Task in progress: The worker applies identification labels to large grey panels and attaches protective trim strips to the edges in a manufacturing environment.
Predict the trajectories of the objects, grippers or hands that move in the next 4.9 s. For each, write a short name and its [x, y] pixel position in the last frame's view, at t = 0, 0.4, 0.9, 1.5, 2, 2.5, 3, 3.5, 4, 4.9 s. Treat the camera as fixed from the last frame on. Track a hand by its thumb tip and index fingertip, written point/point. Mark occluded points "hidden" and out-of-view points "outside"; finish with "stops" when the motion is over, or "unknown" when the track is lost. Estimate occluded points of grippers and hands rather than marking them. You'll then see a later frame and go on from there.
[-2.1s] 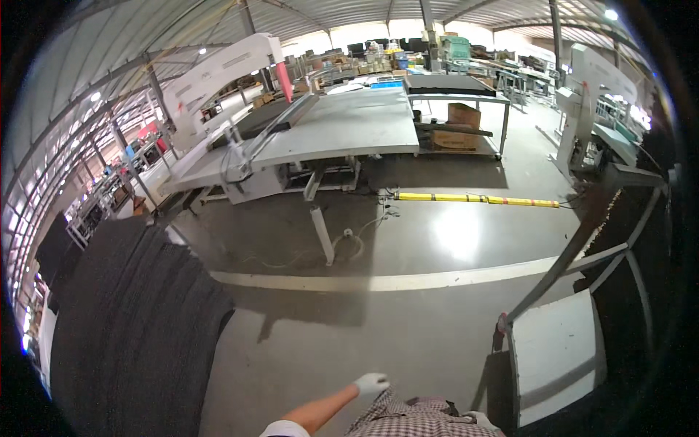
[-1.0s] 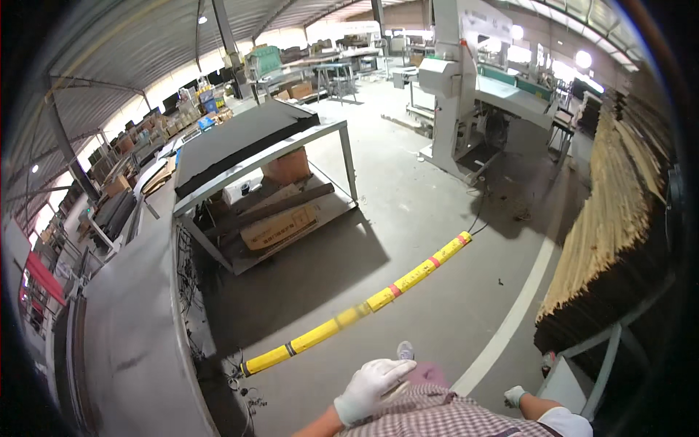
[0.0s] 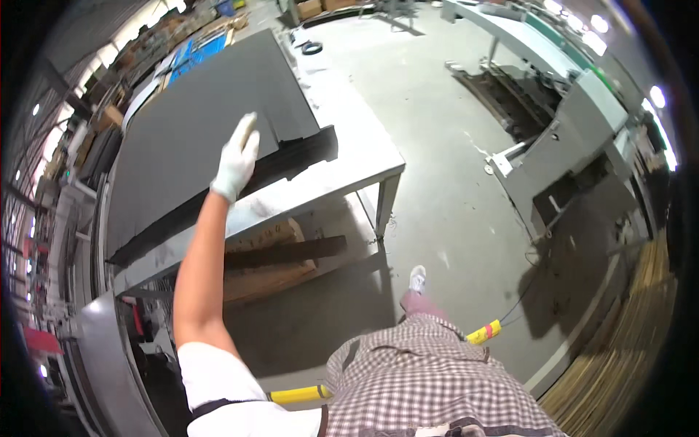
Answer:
black-handled knife: hidden hidden [302, 28] hidden hidden hidden [301, 53] [283, 7] [269, 5] [274, 27]
left hand: [255, 134]/[253, 117] [294, 128]/[288, 116] [311, 124]/[303, 108] [302, 114]/[282, 105] unknown
right hand: [485, 385]/[486, 388] [510, 213]/[506, 212] [476, 213]/[473, 216] [488, 159]/[487, 164] [445, 127]/[447, 131] [384, 64]/[384, 70] [306, 53]/[299, 57] [297, 22]/[293, 25] [280, 26]/[276, 30] [275, 41]/[272, 45]

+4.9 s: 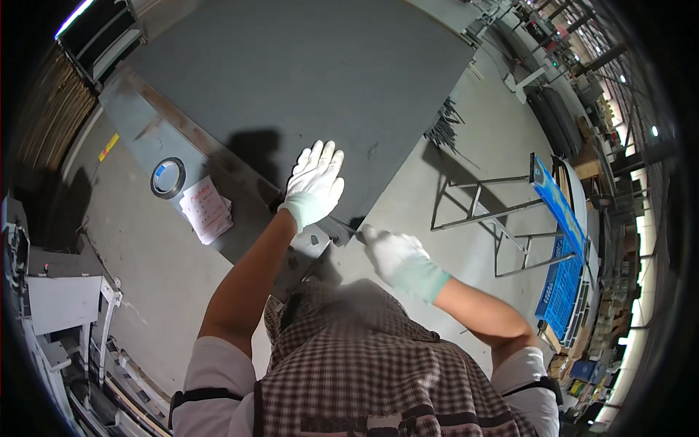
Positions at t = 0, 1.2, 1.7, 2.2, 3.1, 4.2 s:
black-handled knife: [352, 231] [375, 273] [318, 181] [393, 267] [555, 371] [488, 70]
bundle of thin grey offcut strips: hidden hidden [308, 216] [353, 253] [499, 232] hidden
left hand: [340, 180]/[336, 152] [327, 193]/[318, 165] [324, 218]/[315, 223] [414, 291]/[403, 286] [507, 216]/[505, 214] [453, 44]/[453, 41]
right hand: [375, 251]/[374, 238] [382, 283]/[383, 274] [332, 203]/[333, 193] [397, 295]/[390, 265] [523, 374]/[518, 372] [505, 86]/[498, 81]

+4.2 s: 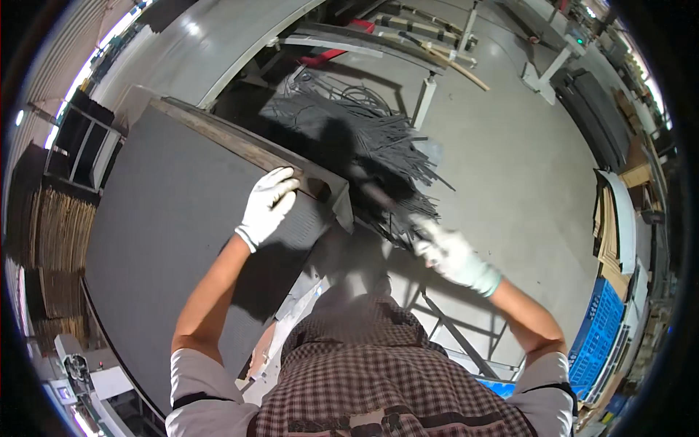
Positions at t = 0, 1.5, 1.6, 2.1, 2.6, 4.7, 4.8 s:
left hand: [292, 192]/[296, 181] [299, 207]/[293, 196] [307, 209]/[294, 194] [298, 207]/[281, 190] [296, 211]/[278, 194] [303, 200]/[286, 181] [302, 199]/[285, 181]
right hand: [428, 245]/[421, 222] [329, 228]/[333, 224] [326, 225]/[331, 221] [344, 240]/[350, 236] [333, 241]/[338, 235] [338, 238]/[338, 232] [341, 242]/[341, 235]

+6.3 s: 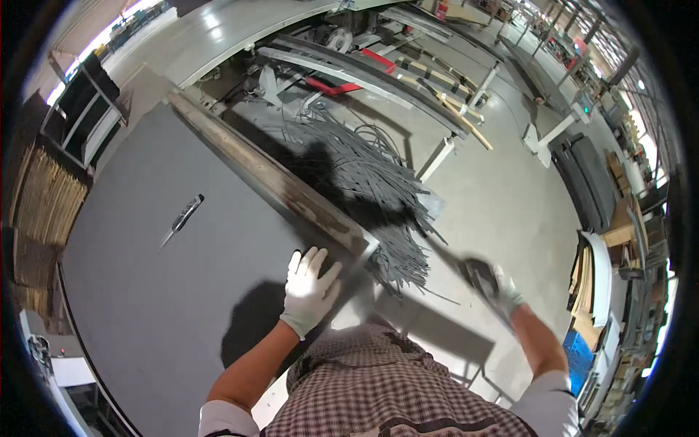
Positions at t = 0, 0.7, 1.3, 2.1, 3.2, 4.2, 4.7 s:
long dark grey trim strip bundle: hidden hidden hidden hidden [358, 304] [442, 397] [191, 417]
left hand: [335, 284]/[338, 267] [336, 287]/[337, 266] [313, 288]/[306, 266] [292, 277]/[279, 254] [339, 290]/[348, 284] [408, 320]/[415, 319] [133, 413]/[151, 412]
right hand: [496, 268]/[489, 271] [290, 218]/[296, 183] [326, 262]/[324, 255] [297, 270]/[312, 268] [484, 391]/[474, 378] outside outside

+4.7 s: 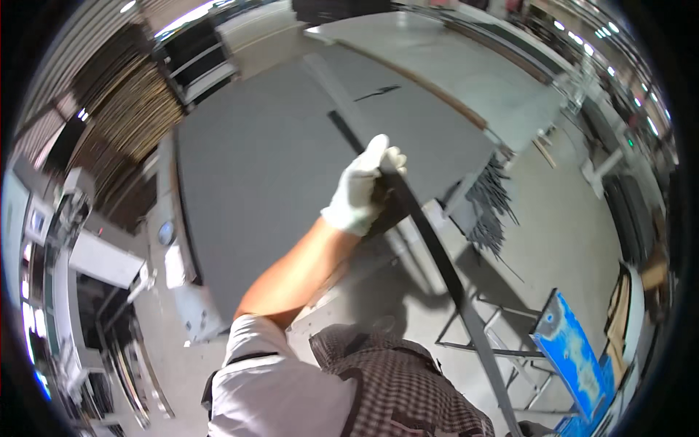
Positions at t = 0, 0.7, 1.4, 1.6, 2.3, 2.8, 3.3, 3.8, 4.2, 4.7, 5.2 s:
long dark grey trim strip bundle: [402, 194] [227, 328] [233, 323] [238, 322] [226, 293] [222, 289] [234, 311] [234, 315] [229, 310] [210, 284] [217, 285]
left hand: [377, 141]/[393, 151] [189, 254]/[182, 248] [215, 247]/[223, 251] [224, 239]/[237, 242] [206, 196]/[202, 198] [201, 196]/[202, 200] [231, 258]/[235, 249] [224, 270]/[218, 257] [217, 267]/[212, 253] [195, 259]/[180, 241] [225, 297]/[203, 281]
right hand: outside/[512, 431] outside outside outside outside outside outside outside [277, 433]/[290, 419] [267, 387]/[276, 378] [276, 383]/[288, 369]

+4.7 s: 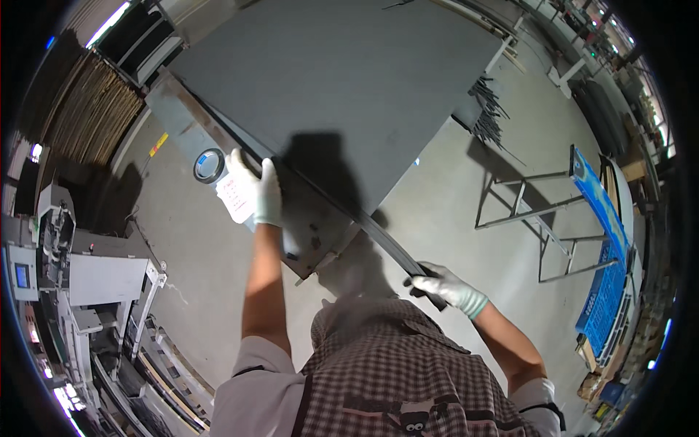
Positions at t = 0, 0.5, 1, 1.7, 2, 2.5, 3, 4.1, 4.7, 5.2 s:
long dark grey trim strip bundle: [306, 184] [309, 186] [276, 162] [273, 159] [276, 157] [266, 155] [279, 157] hidden hidden hidden
left hand: [268, 165]/[240, 152] [324, 197]/[286, 189] [320, 207]/[278, 189] [303, 190]/[270, 164] [308, 190]/[298, 164] [281, 192]/[266, 167] [282, 189]/[269, 168] [297, 200]/[289, 195] [292, 196]/[257, 205] [294, 208]/[256, 217]
right hand: [415, 279]/[407, 272] [414, 275]/[408, 260] [377, 246]/[377, 237] [400, 264]/[404, 253] [401, 256]/[405, 252] [365, 228]/[374, 230] [360, 219]/[367, 225] [401, 12]/[398, 10] [439, 16]/[435, 9] [438, 20]/[430, 11]

